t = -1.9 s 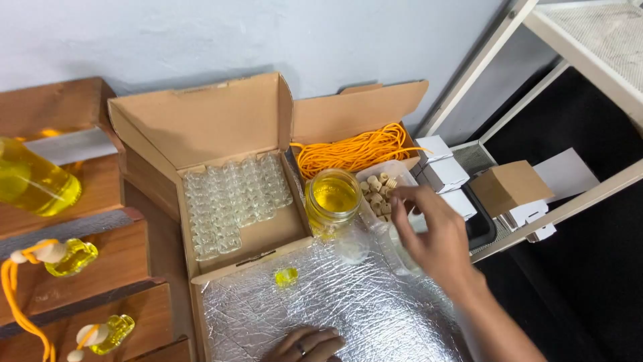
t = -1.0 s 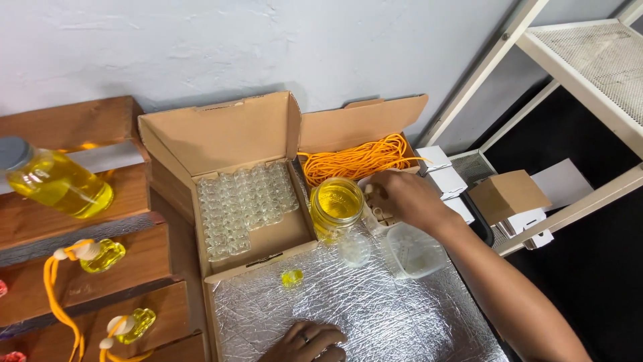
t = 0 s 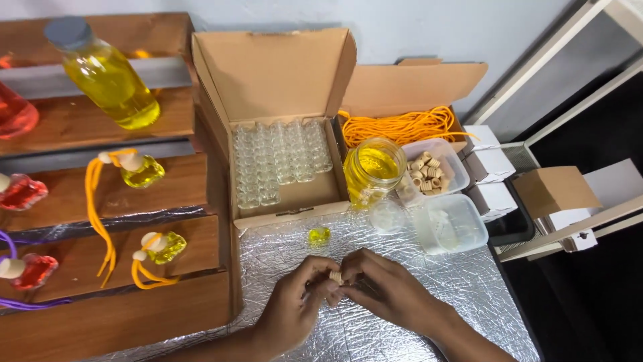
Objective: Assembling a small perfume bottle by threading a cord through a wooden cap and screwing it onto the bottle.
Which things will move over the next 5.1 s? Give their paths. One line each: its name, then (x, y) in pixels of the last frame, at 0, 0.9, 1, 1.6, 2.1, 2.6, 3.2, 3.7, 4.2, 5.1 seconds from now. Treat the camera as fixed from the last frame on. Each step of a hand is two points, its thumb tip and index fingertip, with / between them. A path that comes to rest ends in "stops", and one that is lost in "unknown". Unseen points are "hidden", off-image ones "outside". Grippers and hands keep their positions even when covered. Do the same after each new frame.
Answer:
ribbed wooden cap: (336, 277) (335, 269) (336, 271) (342, 284) (341, 291) (343, 291) (345, 291) (335, 275) (333, 271) (329, 260)
orange cord: hidden hidden hidden hidden hidden hidden (495, 3) (405, 260) (394, 241) (384, 223)
left hand: (334, 285)/(339, 276) (337, 282)/(334, 266) (338, 283)/(336, 266) (341, 294)/(349, 281) (344, 303)/(352, 290) (344, 280)/(353, 269) (345, 299)/(354, 291) (332, 281)/(340, 273) (327, 273)/(342, 263) (328, 266)/(333, 254)
right hand: (341, 298)/(344, 283) (341, 285)/(337, 265) (341, 287)/(336, 268) (416, 238)/(409, 233) (380, 122)/(373, 113) (367, 122)/(363, 118) (536, 10)/(539, 12) (439, 268)/(435, 257) (375, 358)/(359, 356) (346, 275)/(347, 265)

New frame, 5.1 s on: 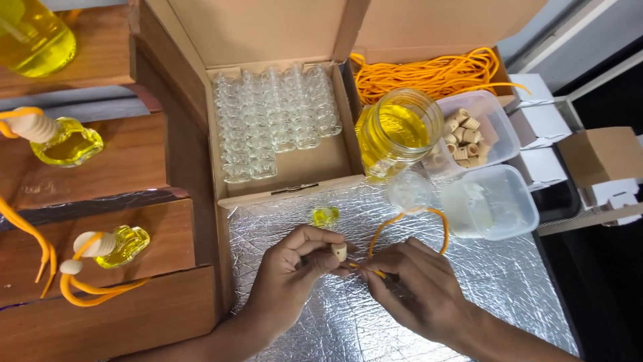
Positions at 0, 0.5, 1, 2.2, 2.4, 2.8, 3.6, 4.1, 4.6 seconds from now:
ribbed wooden cap: (340, 251) (343, 257) (345, 267) (342, 260) (344, 262) (339, 259) (343, 262) (342, 259) (347, 272)
left hand: (339, 259)/(344, 243) (346, 272)/(343, 250) (346, 278)/(343, 265) (340, 273)/(342, 259) (350, 279)/(342, 258) (352, 279)/(334, 254) (351, 282)/(341, 260) (346, 278)/(339, 252) (356, 293)/(342, 265)
right hand: (362, 277)/(365, 265) (359, 274)/(364, 270) (360, 279)/(357, 270) (357, 273)/(361, 267) (358, 276)/(362, 270) (357, 272)/(362, 265) (359, 271)/(361, 265) (359, 273)/(351, 255) (356, 274)/(349, 259)

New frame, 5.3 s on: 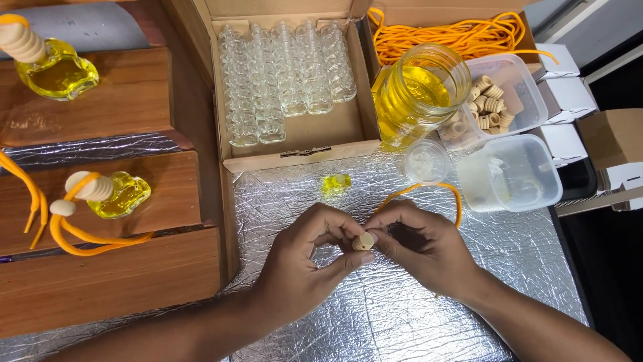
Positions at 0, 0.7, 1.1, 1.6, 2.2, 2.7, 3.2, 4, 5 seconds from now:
ribbed wooden cap: (364, 241) (362, 240) (361, 227) (359, 223) (361, 227) (373, 225) (376, 221) (370, 232) (384, 213)
orange cord: (434, 184) (426, 187) (420, 184) (424, 184) (430, 182) (431, 183) (417, 182) (402, 183) (400, 210)
left hand: (370, 259)/(360, 236) (368, 258)/(355, 239) (359, 244)/(357, 219) (350, 232)/(357, 208) (348, 227)/(352, 224) (343, 223)/(344, 226) (302, 207)/(315, 210) (358, 236)/(356, 217) (350, 254)/(369, 207)
right hand: (372, 242)/(365, 230) (369, 237)/(355, 239) (377, 225)/(366, 218) (375, 233)/(374, 220) (373, 246)/(380, 214) (376, 241)/(377, 217) (379, 239)/(380, 213) (373, 246)/(370, 219) (382, 228)/(386, 200)

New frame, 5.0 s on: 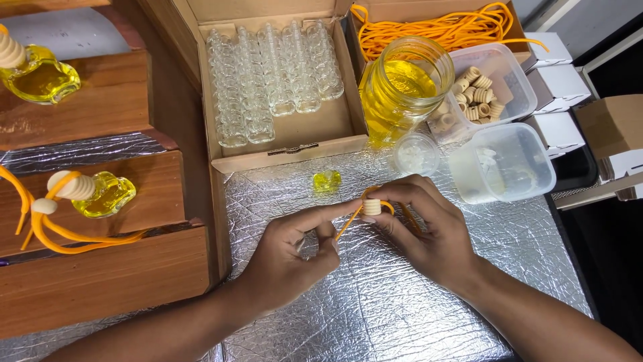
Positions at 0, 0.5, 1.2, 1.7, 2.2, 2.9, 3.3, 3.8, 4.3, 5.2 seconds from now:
ribbed wooden cap: (372, 207) (377, 207) (364, 224) (369, 218) (375, 210) (357, 259) (351, 248) (381, 228) (385, 198) (355, 217)
orange cord: (387, 204) (391, 205) (379, 220) (381, 214) (388, 206) (353, 283) (354, 271) (368, 237) (376, 230) (375, 241)
left hand: (339, 250)/(356, 202) (342, 246)/(358, 201) (348, 243)/(350, 226) (349, 246)/(355, 217) (343, 265)/(362, 207) (352, 254)/(347, 245) (344, 241)/(327, 229) (358, 269)/(348, 253) outside (341, 228)/(345, 215)
right hand: (371, 222)/(372, 194) (371, 224)/(378, 193) (365, 238)/(361, 209) (372, 231)/(369, 203) (377, 225)/(377, 195) (360, 266)/(357, 243) (357, 275)/(346, 232) (381, 242)/(370, 214) (386, 216)/(378, 186) (360, 237)/(356, 206)

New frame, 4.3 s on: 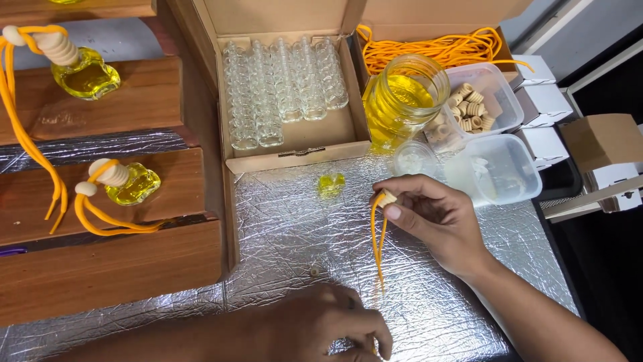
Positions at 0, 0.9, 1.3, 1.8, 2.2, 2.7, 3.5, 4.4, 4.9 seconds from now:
ribbed wooden cap: (387, 198) (359, 216) (359, 218) (362, 211) (365, 208) (363, 219) (355, 244) (369, 219) (378, 201)
orange cord: (379, 226) (377, 237) (378, 225) (378, 212) (380, 208) (379, 218) (359, 263) (367, 239) (377, 228)
left hand: outside/(385, 352) (346, 224)/(350, 213) (344, 226)/(352, 213) (344, 227)/(352, 203) (340, 232)/(351, 198) (337, 226)/(347, 221) (352, 243)/(339, 220) (373, 290)/(360, 283) outside/(344, 351)
right hand: (387, 215)/(380, 187) (363, 234)/(359, 205) (362, 234)/(358, 207) (366, 228)/(364, 200) (367, 226)/(368, 198) (367, 234)/(363, 208) (360, 253)/(346, 225) (374, 229)/(364, 211) (382, 211)/(375, 190)

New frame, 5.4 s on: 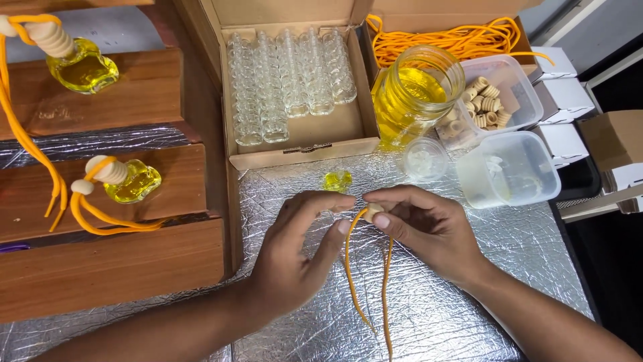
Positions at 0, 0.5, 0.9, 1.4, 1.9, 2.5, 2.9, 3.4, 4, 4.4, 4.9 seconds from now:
ribbed wooden cap: (373, 212) (367, 219) (373, 213) (376, 209) (372, 236) (371, 240) (383, 207) (380, 200) (375, 206) (380, 198) (374, 210)
orange cord: (362, 214) (359, 220) (362, 215) (366, 211) (358, 238) (361, 262) (378, 235) (380, 234) (377, 242) (380, 238) (361, 212)
left hand: (343, 226)/(349, 202) (357, 235)/(358, 213) (357, 234)/(365, 204) (359, 239)/(364, 204) (356, 231)/(357, 197) (362, 247)/(373, 214) (371, 264)/(362, 257) (387, 308)/(395, 296) outside outside (356, 282)/(360, 285)
right hand: (378, 225)/(368, 196) (375, 225)/(365, 207) (380, 218)/(370, 200) (382, 215)/(373, 196) (382, 240)/(368, 223) (382, 245)/(373, 229) (392, 214)/(389, 199) (389, 205)/(386, 190) (382, 212)/(378, 197) (388, 203)/(384, 188) (383, 216)/(376, 202)

